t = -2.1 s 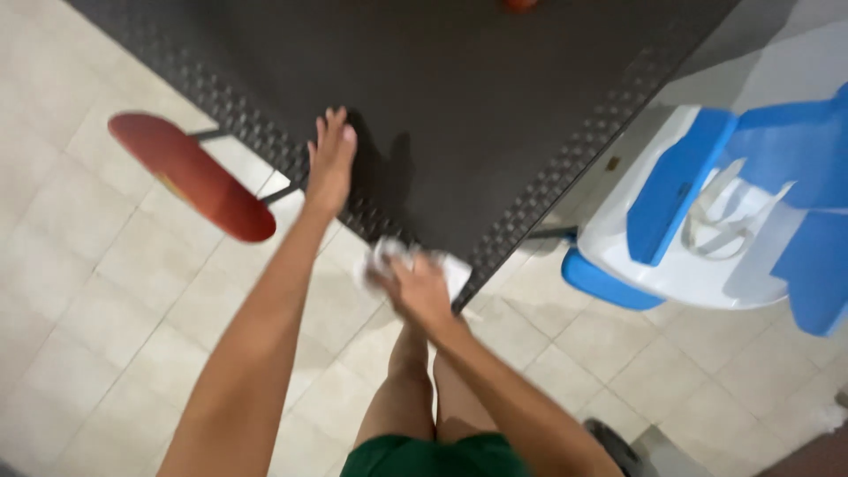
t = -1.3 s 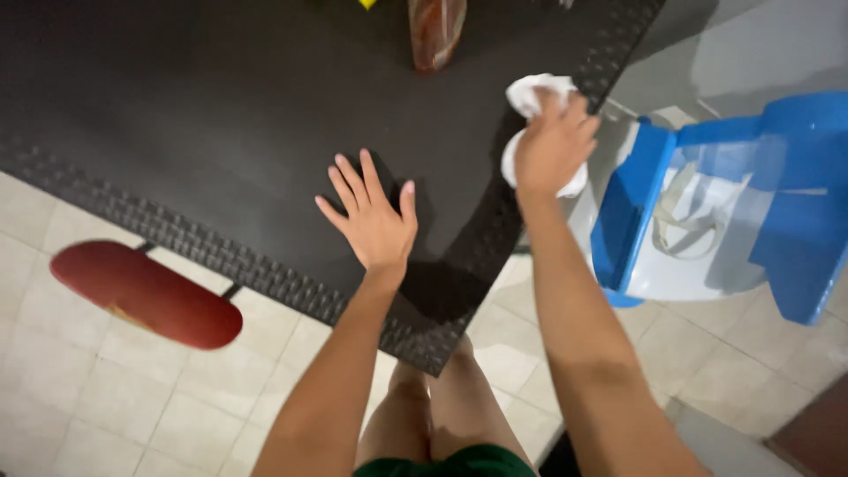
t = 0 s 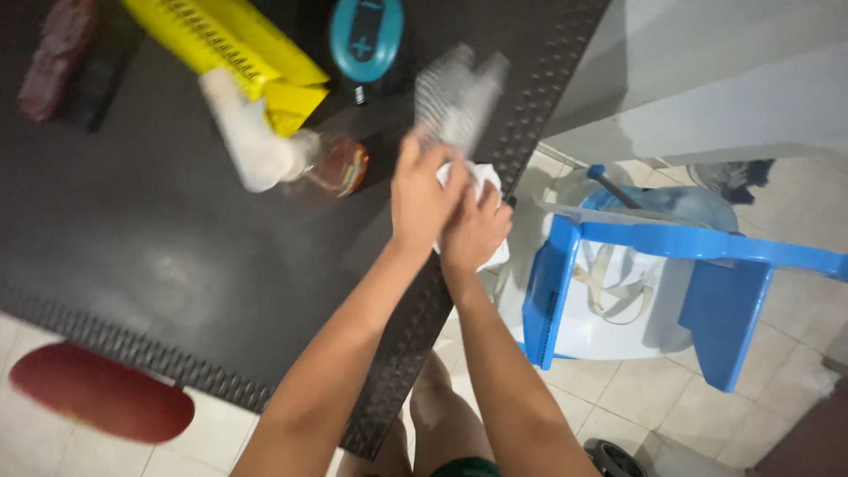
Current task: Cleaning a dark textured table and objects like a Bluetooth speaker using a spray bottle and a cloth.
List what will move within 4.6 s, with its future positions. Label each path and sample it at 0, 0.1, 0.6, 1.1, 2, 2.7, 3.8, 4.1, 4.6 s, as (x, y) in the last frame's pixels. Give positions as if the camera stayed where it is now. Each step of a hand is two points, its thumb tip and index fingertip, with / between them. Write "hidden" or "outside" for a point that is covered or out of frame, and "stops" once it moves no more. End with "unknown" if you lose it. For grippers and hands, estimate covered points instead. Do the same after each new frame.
white cloth: (477, 205) (473, 208) (295, 416) outside outside outside outside outside outside
clear plastic napkin holder: (458, 101) (456, 156) (253, 456) outside outside outside outside outside outside
left hand: (457, 160)/(448, 149) (451, 210)/(443, 191) (305, 466)/(216, 385) outside/(212, 469) outside/(112, 449) outside/(147, 437) outside/(95, 409) outside/(48, 447) outside/(44, 460)
right hand: (457, 199)/(467, 177) (456, 199)/(473, 182) (320, 416)/(274, 397) outside outside outside outside/(91, 414) outside outside

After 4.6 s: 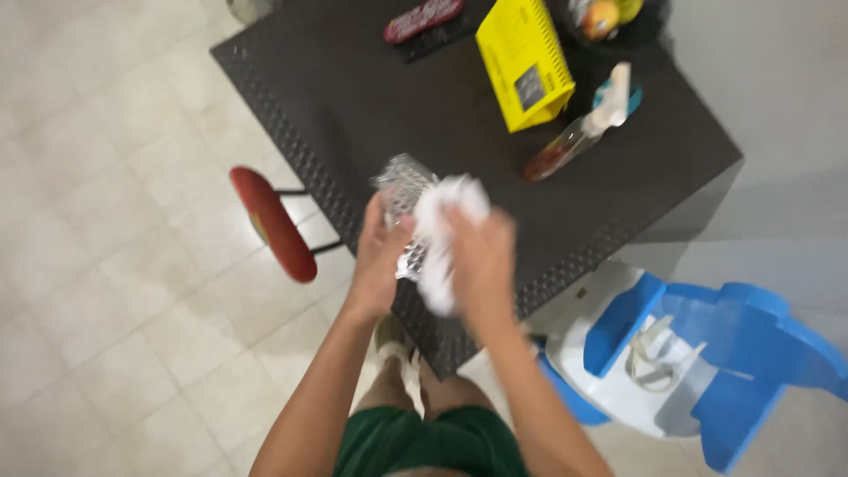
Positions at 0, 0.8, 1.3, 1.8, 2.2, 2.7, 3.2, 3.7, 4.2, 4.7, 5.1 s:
white cloth: (445, 236) (431, 243) (348, 158) (360, 181) (467, 257) (516, 281) (518, 283) (519, 277) (520, 280) (516, 272) (562, 212)
clear plastic napkin holder: (408, 205) (386, 180) (305, 104) (313, 85) stops
clear spray bottle with white trigger: (576, 138) (576, 138) (576, 138) (576, 138) (576, 138) (533, 187) (454, 240) (470, 225) (469, 203) (433, 90) (443, 76)
left hand: (405, 213)/(394, 183) (366, 218)/(329, 172) (296, 134)/(295, 131) (312, 123)/(295, 101) (539, 176)/(533, 101) (552, 193)/(578, 159) (492, 234)/(499, 219) (503, 231)/(503, 207) (490, 217)/(498, 185) (441, 84)/(429, 69) (458, 101)/(420, 40)
right hand: (442, 234)/(432, 226) (425, 203)/(420, 192) (331, 120)/(329, 111) (352, 151)/(368, 129) (487, 224)/(497, 222) (546, 254)/(548, 255) (546, 256)/(546, 257) (547, 250)/(547, 251) (549, 254)/(549, 254) (542, 245)/(546, 246) (553, 203)/(583, 187)

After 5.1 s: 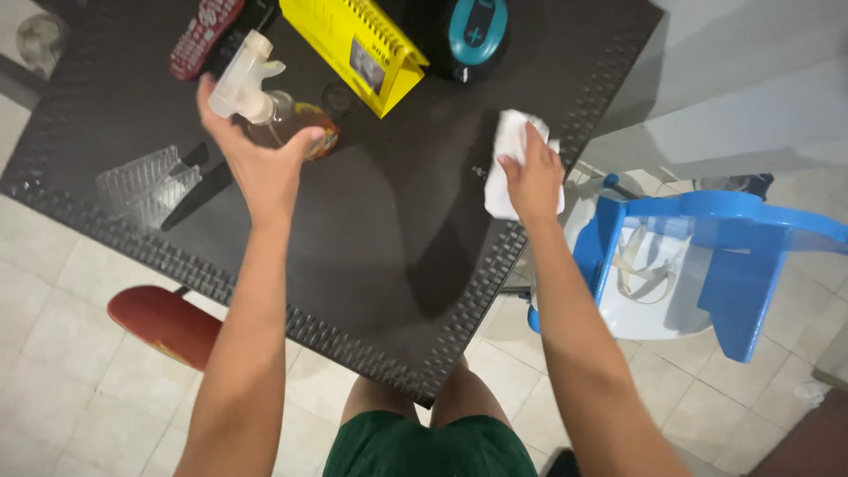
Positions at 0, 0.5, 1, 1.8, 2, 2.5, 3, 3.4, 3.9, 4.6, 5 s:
white cloth: (517, 164) (467, 245) (437, 289) (555, 149) (520, 207) (520, 136) (460, 270) (472, 248) (545, 147) (444, 340) (471, 279)
left hand: (319, 125)/(220, 81) (363, 248)/(327, 233) (361, 251)/(333, 232) (363, 247)/(333, 231) (365, 248)/(330, 233) (366, 249)/(330, 231) (360, 244)/(327, 230) (363, 243)/(326, 230) (358, 247)/(324, 237) (347, 248)/(307, 238) (373, 294)/(341, 275)
right hand: (501, 158)/(528, 124) (475, 256)/(460, 233) (433, 304)/(417, 284) (531, 170)/(522, 149) (503, 225)/(500, 201) (497, 129)/(509, 104) (459, 285)/(441, 266) (477, 251)/(471, 227) (539, 150)/(540, 129) (448, 348)/(428, 334) (481, 280)/(469, 268)

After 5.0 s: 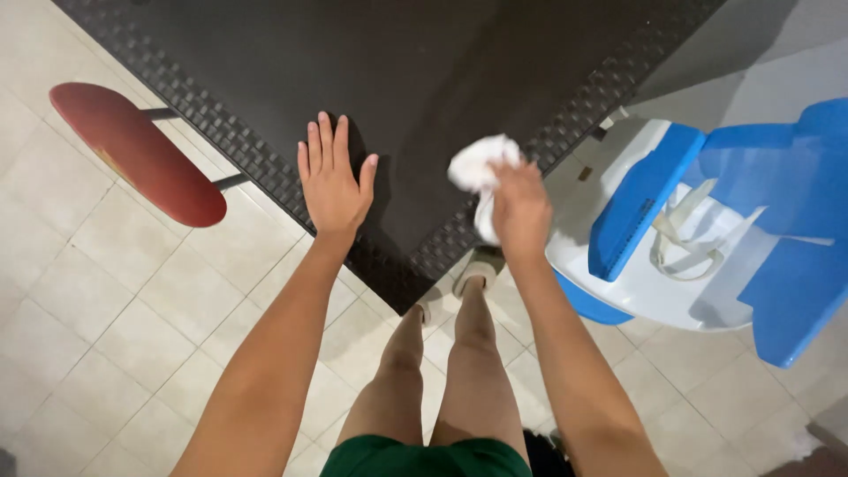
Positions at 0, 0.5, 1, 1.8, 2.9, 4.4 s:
white cloth: (488, 179) (507, 161) outside outside outside outside
left hand: (371, 153)/(339, 118) (488, 44)/(462, 9) (596, 9)/outside (594, 9)/outside (597, 16)/outside (594, 7)/outside
right hand: (499, 184)/(490, 163) (518, 170)/(500, 150) outside outside (677, 2)/outside outside

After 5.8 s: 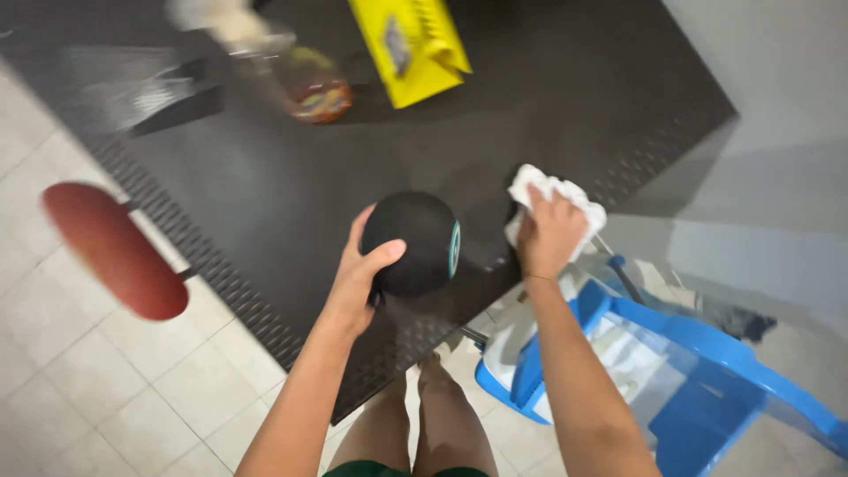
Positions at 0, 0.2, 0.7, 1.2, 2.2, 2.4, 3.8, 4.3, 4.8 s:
white cloth: (553, 209) (539, 225) (333, 320) (291, 386) (356, 435) (329, 469) outside outside outside
teal and black Bluetooth speaker: (411, 244) (374, 266) (305, 307) (275, 346) (263, 430) (260, 413) (273, 427) outside (286, 445)
left hand: (399, 248)/(382, 206) (333, 270)/(361, 259) (305, 320)/(275, 279) (288, 367)/(243, 310) (239, 475)/(230, 347) (216, 474)/(235, 338) (241, 454)/(218, 341) outside/(227, 365) outside/(266, 355)
right hand: (529, 213)/(531, 187) (522, 212)/(530, 193) (322, 332)/(318, 298) (288, 359)/(264, 330) (292, 355)/(261, 347) (320, 402)/(306, 353) outside (345, 409)/(292, 383) outside/(349, 444)

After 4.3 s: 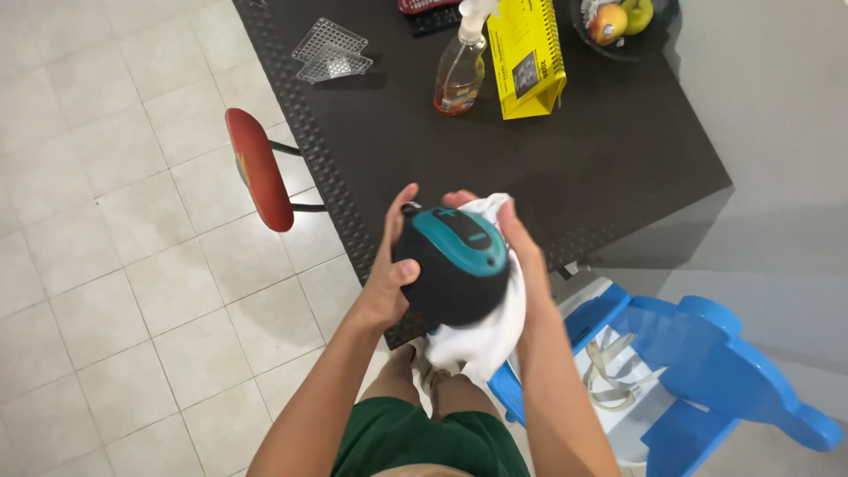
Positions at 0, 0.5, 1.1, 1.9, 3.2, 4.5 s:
white cloth: (490, 311) (493, 259) (473, 271) (508, 269) (484, 289) (451, 295)
teal and black Bluetooth speaker: (450, 262) (462, 218) (453, 225) (455, 231) (440, 249) (443, 230)
left hand: (421, 264)/(413, 185) (458, 247)/(442, 184) (455, 246)/(435, 187) (470, 288)/(427, 188) (445, 292)/(420, 199) (434, 260)/(415, 196)
right hand: (509, 201)/(460, 199) (501, 257)/(522, 204) (479, 234)/(484, 201) (525, 209)/(533, 192) (484, 219)/(481, 207) (449, 280)/(445, 263)

